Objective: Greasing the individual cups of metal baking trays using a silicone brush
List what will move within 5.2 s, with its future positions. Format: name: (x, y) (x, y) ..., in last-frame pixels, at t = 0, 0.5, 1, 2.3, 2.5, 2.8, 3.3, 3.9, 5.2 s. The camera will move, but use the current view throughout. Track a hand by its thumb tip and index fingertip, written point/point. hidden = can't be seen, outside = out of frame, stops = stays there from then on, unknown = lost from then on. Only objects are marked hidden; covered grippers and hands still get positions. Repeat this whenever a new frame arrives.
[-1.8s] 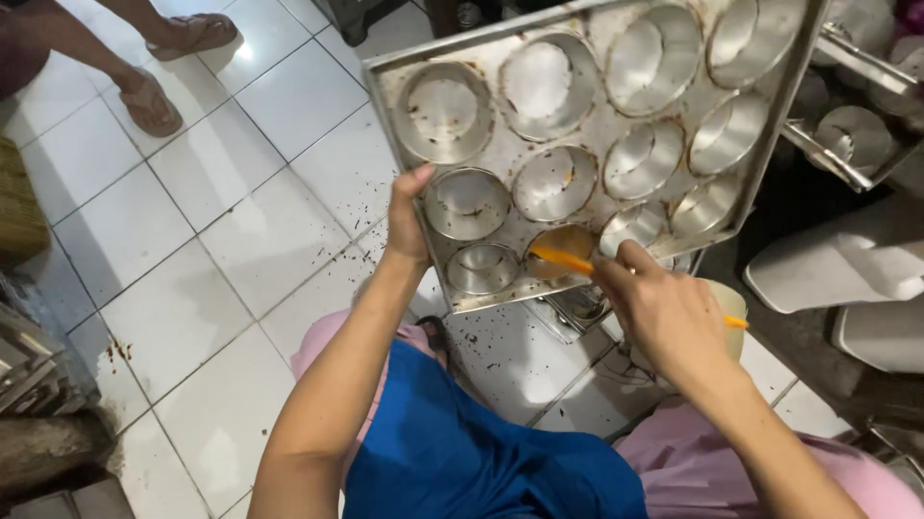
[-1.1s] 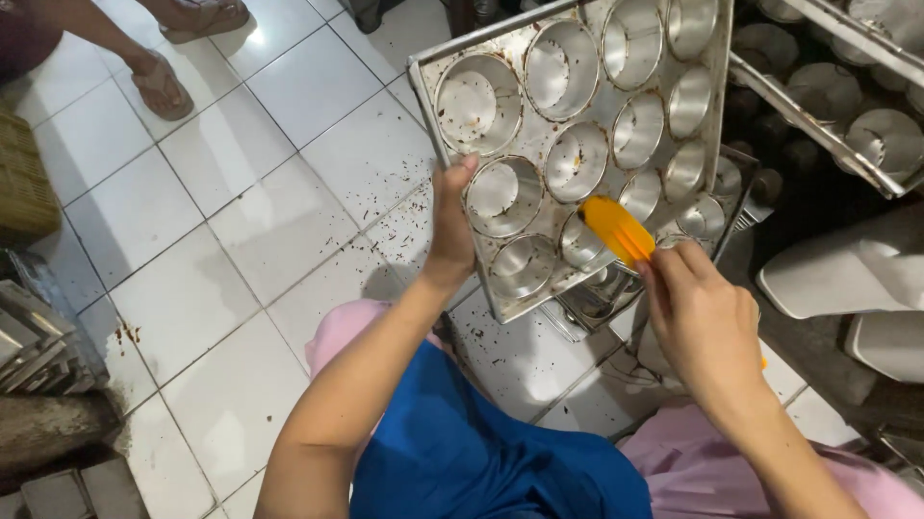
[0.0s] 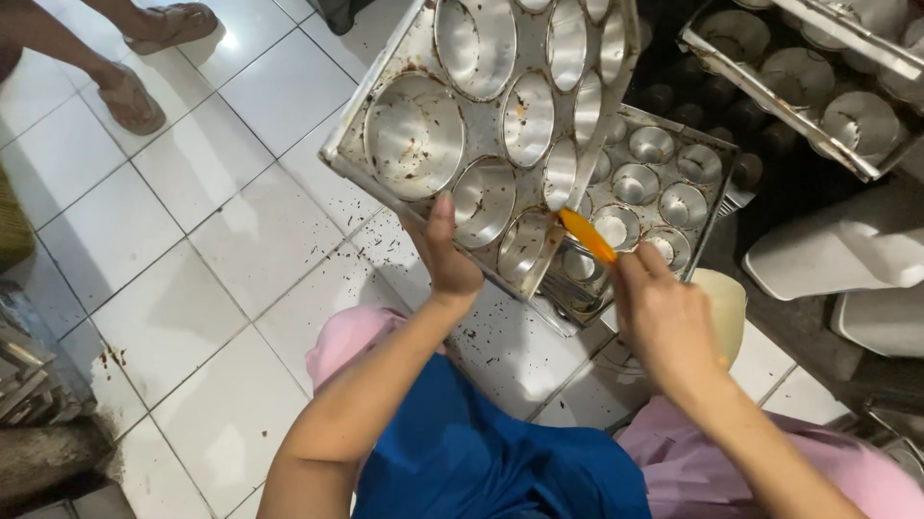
metal twelve-cup baking tray: (520, 127) (531, 126) (583, 154) (624, 203) (633, 222) (627, 231) (630, 237) (630, 247) (624, 230)
orange silicone spatula: (609, 257) (633, 258) (618, 258) (593, 297) (595, 283) (587, 288) (607, 294) (657, 238) (667, 261)
left hand: (451, 201)/(421, 167) (408, 185)/(429, 177) (443, 177)/(480, 156) (506, 197)/(504, 132) (518, 203)/(533, 141) (532, 205)/(560, 168) (528, 199)/(563, 182) (481, 183)/(515, 153) (500, 188)/(533, 166)
right hand: (617, 275)/(622, 281) (633, 264)/(642, 267) (615, 267)/(629, 270) (595, 295)/(584, 283) (602, 278)/(591, 268) (588, 288)/(572, 277) (601, 277)/(560, 266) (656, 243)/(668, 243) (666, 265)/(677, 269)

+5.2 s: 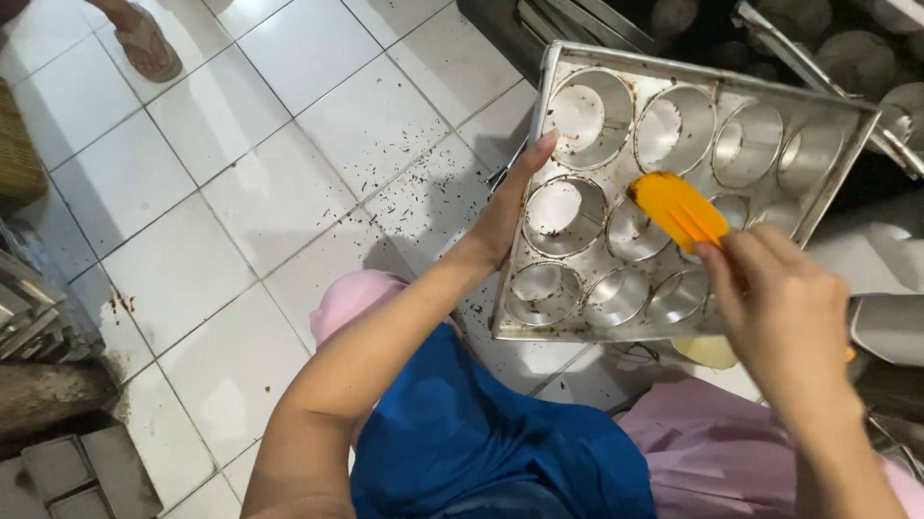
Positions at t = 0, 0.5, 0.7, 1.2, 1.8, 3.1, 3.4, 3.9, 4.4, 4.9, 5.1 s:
metal twelve-cup baking tray: (676, 205) (693, 197) (715, 215) (708, 174) (683, 171) (651, 118) (671, 140) (680, 156) (682, 168) (683, 227) (664, 199)
orange silicone spatula: (715, 242) (681, 233) (635, 235) (721, 214) (683, 239) (698, 238) (703, 252) (646, 260) (755, 233) (811, 179) (768, 201)
left hand: (549, 148)/(577, 130) (555, 168)/(576, 141) (564, 170)/(595, 147) (529, 147)/(570, 122) (508, 132)/(539, 106) (450, 127)/(489, 101) (472, 131)/(510, 96) (479, 137)/(518, 106) (479, 143)/(523, 123) (524, 158)/(563, 155) (499, 134)/(502, 118)
right hand: (713, 246)/(725, 252) (679, 240)/(690, 250) (646, 242)/(653, 241) (712, 223)/(726, 232) (682, 245)/(694, 251) (701, 248)/(708, 240) (696, 250)/(698, 233) (659, 271)/(663, 265) (758, 253)/(758, 257) (814, 176)/(824, 162) (779, 212)/(776, 187)

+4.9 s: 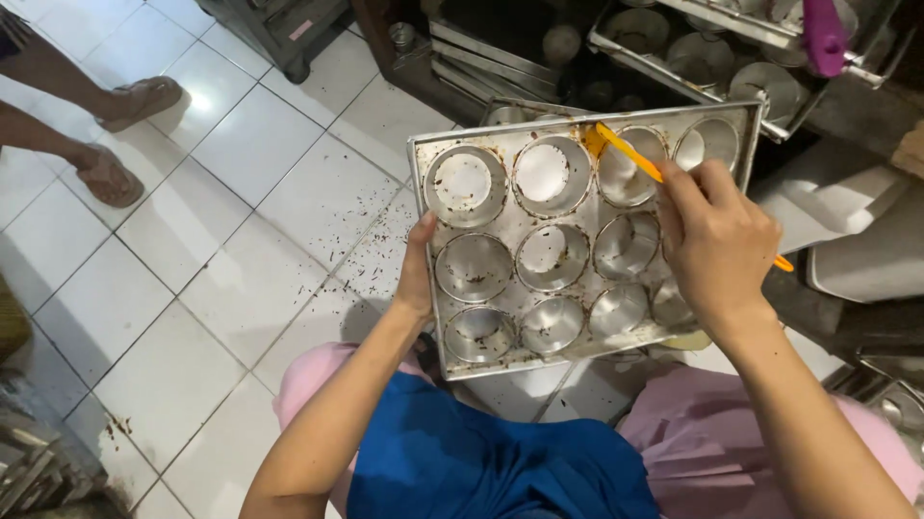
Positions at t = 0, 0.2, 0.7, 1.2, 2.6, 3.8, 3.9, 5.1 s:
metal twelve-cup baking tray: (585, 242) (561, 223) (295, 170) (363, 222) hidden hidden hidden hidden
metal twelve-cup baking tray: hidden hidden (556, 199) (556, 199) (517, 180) (476, 209) (485, 222) (505, 233)
orange silicone spatula: (664, 180) (642, 205) (610, 297) (595, 329) (718, 195) (579, 217) (572, 208) (562, 222)
left hand: (428, 219)/(470, 204) (396, 206)/(412, 186) (292, 179)/(249, 146) (392, 276)/(387, 226) (306, 178)/(364, 155) (426, 200)/(400, 151) (429, 200)/(403, 161) (459, 235)/(434, 176)
right hand: (666, 178)/(668, 165) (654, 212)/(643, 192) (626, 307)/(624, 301) (603, 337)/(599, 321) (682, 190)/(696, 225) (584, 228)/(588, 217) (569, 223)/(568, 212) (574, 241)/(568, 225)

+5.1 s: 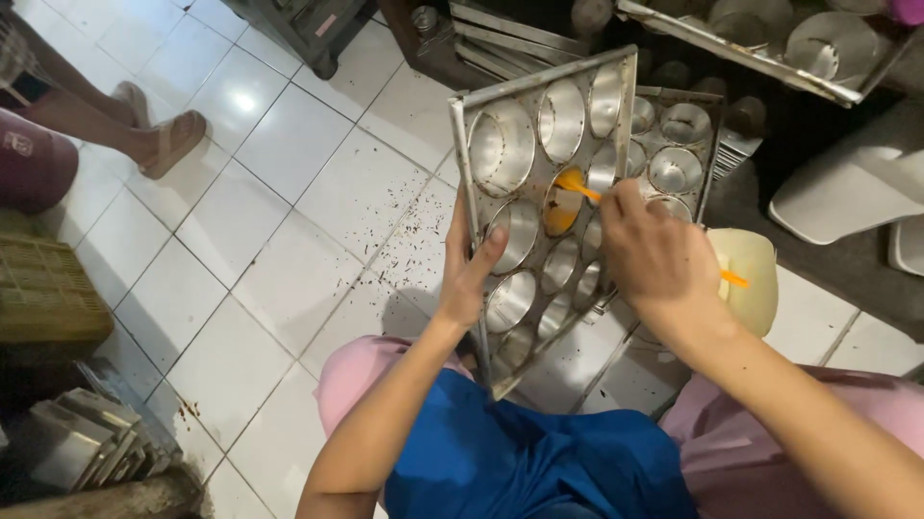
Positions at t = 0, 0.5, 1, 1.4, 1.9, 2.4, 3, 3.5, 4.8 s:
metal twelve-cup baking tray: (552, 223) (552, 214) (577, 235) (578, 234) (569, 218) (578, 215) (611, 224) (629, 275) (539, 193)
orange silicone spatula: (614, 206) (647, 208) (636, 236) (659, 235) (632, 225) (647, 243) (624, 236) (633, 205) (620, 243)
left hand: (503, 229)/(473, 167) (446, 238)/(459, 186) (453, 245)/(490, 214) (464, 247)/(476, 200) (442, 223)/(473, 207) (460, 226)/(486, 180) (475, 225)/(499, 180) (515, 223)/(536, 194) (432, 225)/(462, 193)
right hand: (628, 226)/(621, 208) (641, 221)/(643, 208) (661, 246)/(647, 226) (678, 231)/(658, 214) (630, 242)/(640, 232) (662, 242)/(648, 220) (626, 256)/(625, 243) (631, 210)/(626, 197) (620, 256)/(632, 259)

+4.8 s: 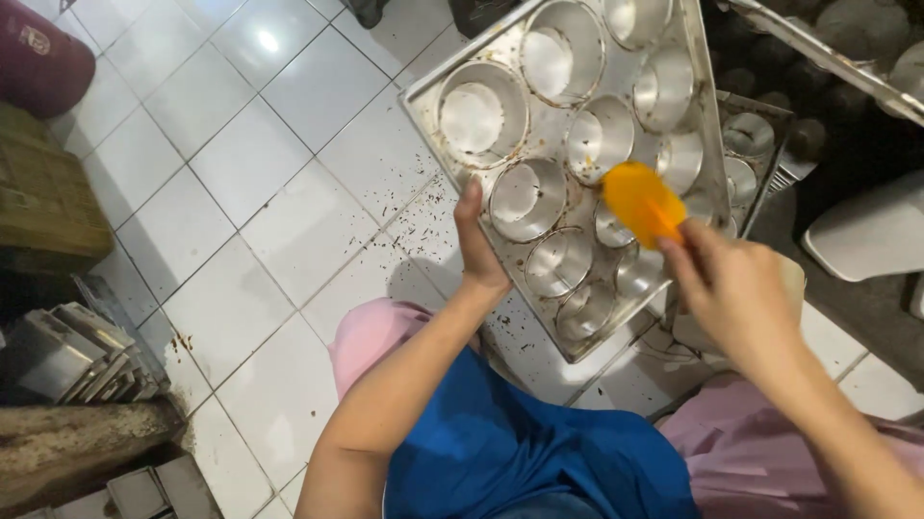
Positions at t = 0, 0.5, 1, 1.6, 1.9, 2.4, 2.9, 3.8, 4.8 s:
metal twelve-cup baking tray: (589, 170) (562, 145) (554, 142) (592, 159) (601, 170) (589, 160) (568, 153) (639, 195) (646, 201)
orange silicone spatula: (668, 235) (614, 260) (628, 245) (646, 218) (639, 216) (593, 263) (593, 253) (654, 202) (648, 194)
left hand: (474, 186)/(506, 157) (464, 212)/(482, 175) (479, 219)/(493, 206) (450, 203)/(477, 165) (453, 193)/(481, 160) (454, 213)/(475, 188) (468, 218)/(479, 191) (547, 243)/(522, 201) (521, 217)/(560, 183)
right hand: (666, 249)/(677, 254) (612, 271)/(624, 290) (618, 264)/(624, 291) (637, 228)/(654, 242) (630, 228)/(646, 239) (593, 272)/(601, 272) (582, 268)/(593, 283) (632, 212)/(653, 227) (635, 217)/(642, 224)

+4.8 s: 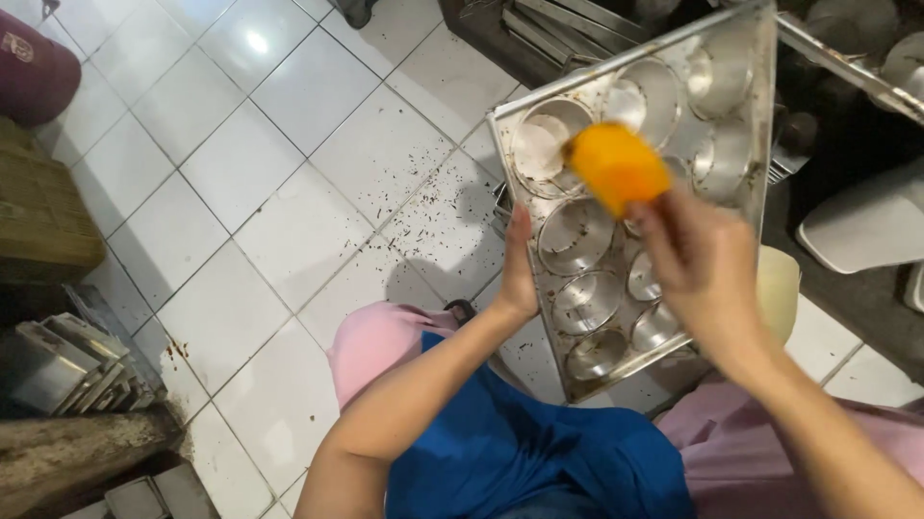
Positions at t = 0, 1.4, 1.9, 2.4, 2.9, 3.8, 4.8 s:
metal twelve-cup baking tray: (642, 202) (644, 227) (613, 195) (625, 204) (584, 189) (575, 169) (569, 155)
orange silicone spatula: (642, 195) (686, 195) (665, 241) (719, 210) (763, 201) (629, 261) (623, 246)
left hand: (518, 219)/(557, 185) (506, 177)/(545, 153) (481, 162)/(516, 124) (501, 180)/(516, 152) (443, 155)/(464, 124) (456, 233)/(486, 184) (488, 269)/(485, 227)
right hand: (630, 218)/(638, 225) (681, 198)/(692, 199) (668, 248)/(684, 250) (705, 218)/(727, 236) (747, 210)/(773, 227) (618, 256)/(628, 290) (616, 236)/(615, 262)

